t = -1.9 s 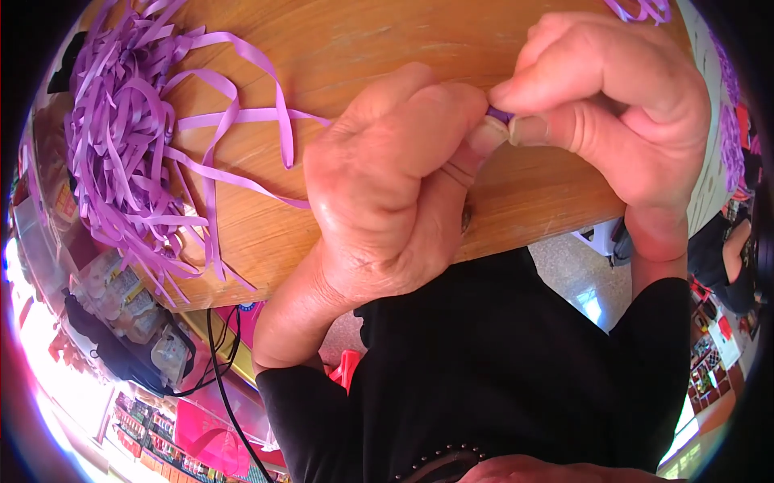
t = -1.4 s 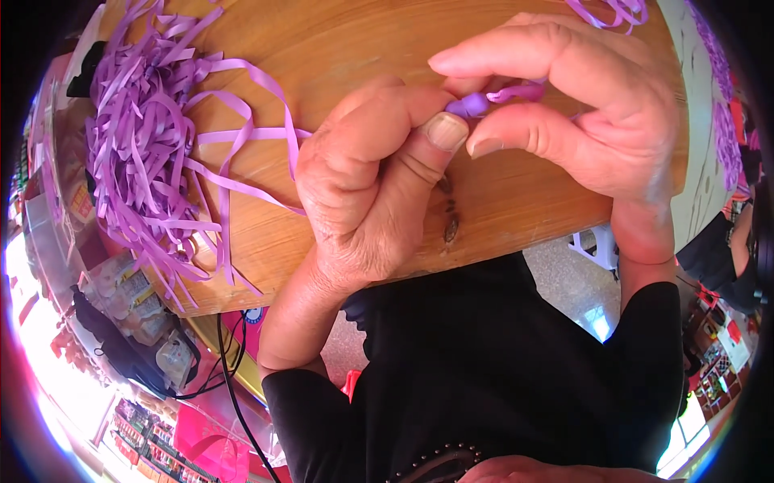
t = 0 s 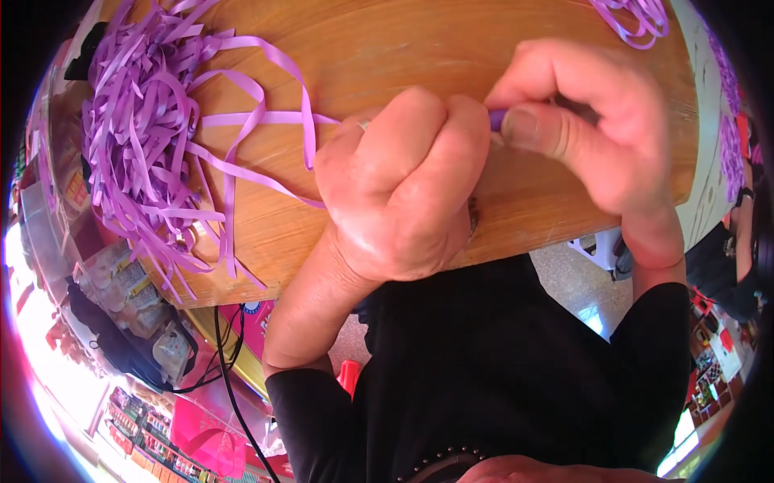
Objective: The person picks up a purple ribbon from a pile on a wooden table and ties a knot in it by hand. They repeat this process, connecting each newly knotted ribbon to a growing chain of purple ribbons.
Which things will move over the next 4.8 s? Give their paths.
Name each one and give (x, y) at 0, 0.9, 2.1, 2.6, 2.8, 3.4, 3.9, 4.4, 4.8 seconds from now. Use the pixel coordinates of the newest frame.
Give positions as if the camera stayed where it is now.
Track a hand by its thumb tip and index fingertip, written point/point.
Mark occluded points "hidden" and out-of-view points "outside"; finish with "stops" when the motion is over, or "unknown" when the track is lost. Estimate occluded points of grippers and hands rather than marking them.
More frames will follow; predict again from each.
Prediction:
purple ribbon with clasp: (496, 120) (539, 33) hidden hidden hidden hidden hidden hidden hidden
purple ribbon with clasp: hidden hidden hidden (134, 70) hidden (570, 121) (536, 78) (520, 110) (517, 48)
left hand: (453, 145)/(472, 106) (439, 75)/(404, 5) (470, 107)/(424, 32) (503, 150)/(432, 48) (465, 134)/(339, 47) (502, 112)/outside (497, 90)/(493, 78) (487, 77)/(486, 66) (490, 77)/(491, 61)
right hand: (503, 134)/(504, 111) (589, 37)/(567, 15) (215, 12)/(206, 4) (145, 45)/(151, 27) unknown

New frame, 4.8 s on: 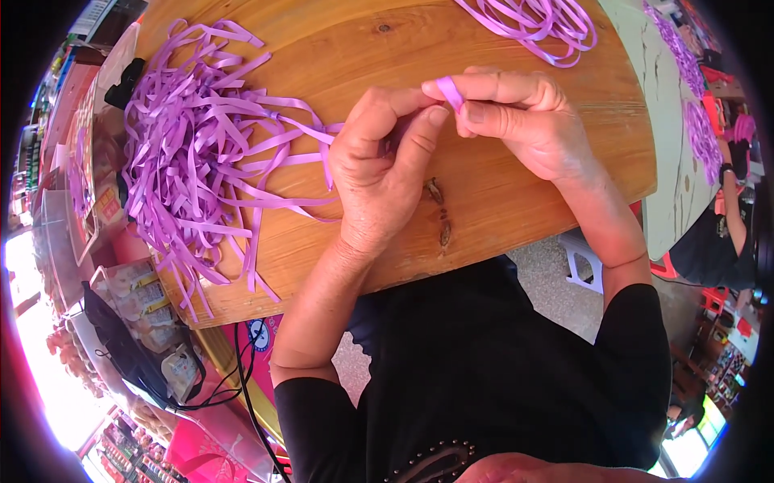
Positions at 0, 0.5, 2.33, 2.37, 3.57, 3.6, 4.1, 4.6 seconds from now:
purple ribbon with clasp: (449, 92) (433, 95) (415, 92) (410, 92) (433, 106) (431, 105) (416, 97) (425, 100)
left hand: (436, 115)/(434, 104) (441, 118)/(434, 110) (414, 101)/(413, 98) (413, 101)/(412, 98) (424, 123)/(428, 107) (423, 122)/(426, 105) (405, 113)/(413, 97) (416, 117)/(425, 99)
right hand: (464, 114)/(437, 89) (454, 120)/(437, 94) (453, 118)/(450, 105) (456, 121)/(452, 109) (457, 98)/(451, 108) (451, 97)/(446, 108) (456, 99)/(441, 82) (463, 109)/(453, 97)

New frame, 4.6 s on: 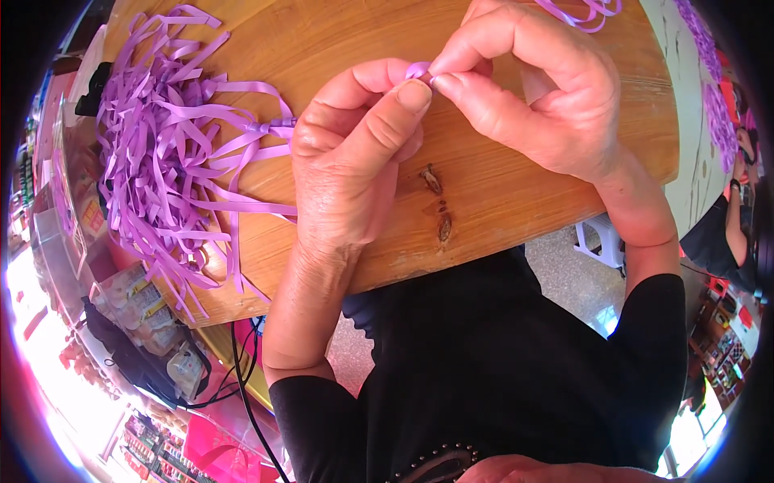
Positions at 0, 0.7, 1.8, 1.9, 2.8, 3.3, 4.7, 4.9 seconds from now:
purple ribbon with clasp: (417, 71) (431, 75) (413, 72) (416, 71) (467, 92) (407, 84) (511, 40) (472, 16)
left hand: (405, 94)/(417, 70) (419, 103)/(415, 81) (389, 94)/(388, 86) (388, 96)/(387, 89) (43, 193)/(49, 155) (341, 30)/outside (491, 43)/(491, 42) (463, 37)/(459, 35)
right hand: (471, 83)/(456, 68) (478, 65)/(450, 14) (461, 72)/(439, 30) (456, 92)/(422, 39) (531, 81)/(511, 58) (482, 86)/(469, 70) (526, 51)/(521, 5) (586, 3)/outside

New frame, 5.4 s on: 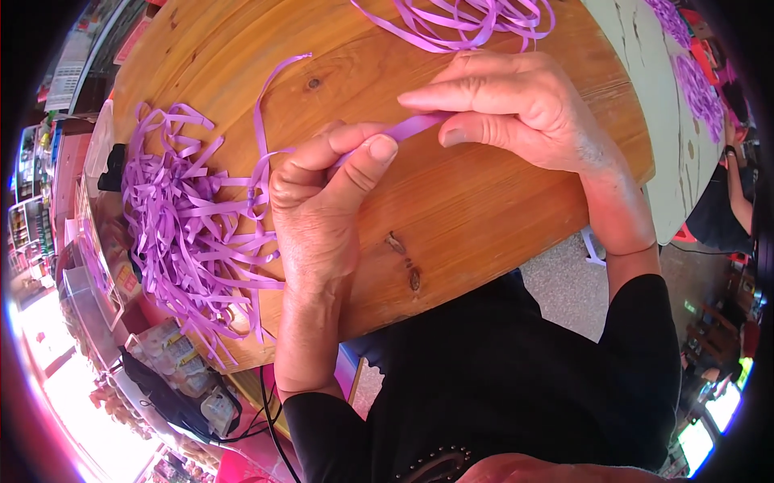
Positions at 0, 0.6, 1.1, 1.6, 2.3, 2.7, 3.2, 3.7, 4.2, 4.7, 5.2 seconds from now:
purple ribbon with clasp: (411, 126) (403, 140) (388, 115) (403, 125) (418, 138) (401, 125) (404, 129) (402, 132) (405, 126) (416, 132) (417, 137)
left hand: (391, 147)/(384, 128) (388, 133)/(378, 117) (408, 135)/(399, 117) (402, 131)/(404, 115) (418, 140)/(414, 132) (406, 132)/(399, 127) (392, 142)/(399, 121) (378, 138)/(401, 127) (395, 141)/(401, 128) (416, 150)/(412, 131) (402, 138)/(408, 128)
right hand: (449, 137)/(416, 100) (433, 169)/(404, 155) (430, 131)/(411, 129) (431, 151)/(407, 139) (456, 131)/(419, 109) (439, 131)/(431, 107) (431, 127)/(420, 128) (441, 132)/(430, 98) (448, 135)/(433, 111) (457, 125)/(446, 114) (452, 122)/(426, 80)

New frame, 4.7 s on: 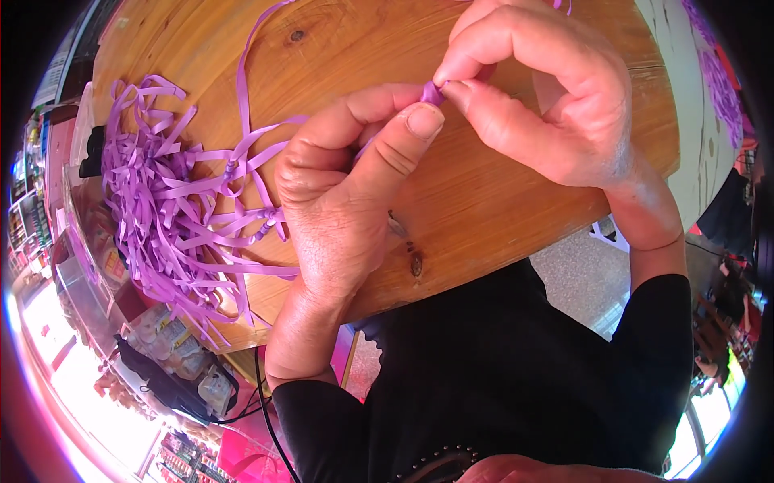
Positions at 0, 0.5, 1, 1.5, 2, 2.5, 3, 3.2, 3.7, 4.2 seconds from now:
purple ribbon with clasp: (431, 94) (432, 100) (427, 87) (427, 92) (439, 78) (361, 10) (353, 47) (356, 72) (367, 97) (332, 42)
left hand: (429, 118)/(424, 91) (410, 100)/(419, 87) (400, 108)/(390, 98) (402, 104)/(392, 94) (411, 109)/(396, 91) (302, 83)/(285, 68) (279, 97)/(264, 71) (319, 99)/(302, 65) (376, 108)/(369, 71) (178, 139)/(167, 131)
right hand: (488, 89)/(475, 72) (484, 84)/(452, 22) (499, 91)/(495, 59) (486, 106)/(460, 45) (490, 74)/(487, 46) unknown

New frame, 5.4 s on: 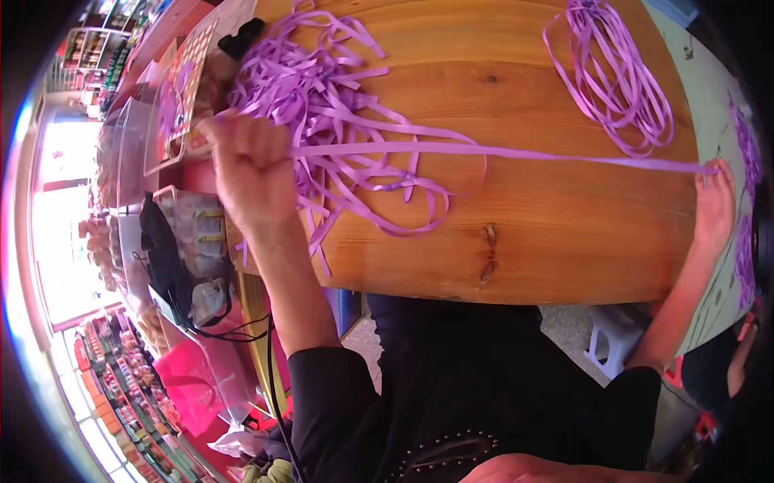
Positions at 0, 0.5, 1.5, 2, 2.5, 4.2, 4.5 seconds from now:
purple ribbon with clasp: (496, 152) (499, 186) (513, 168) (515, 170) (510, 174) (499, 170) (514, 212)
left hand: (208, 129)/(226, 132) (436, 158)/(447, 143) (498, 182)/(496, 161) (493, 181)/(498, 167) (498, 183)/(496, 166) (451, 169)/(448, 141) (184, 163)/(197, 138)
right hand: (721, 176)/(717, 157) (586, 159)/(588, 121) (530, 180)/(532, 162) (534, 170)/(530, 138) (528, 172)/(521, 149) (541, 207)/(536, 190) (685, 199)/(684, 173)

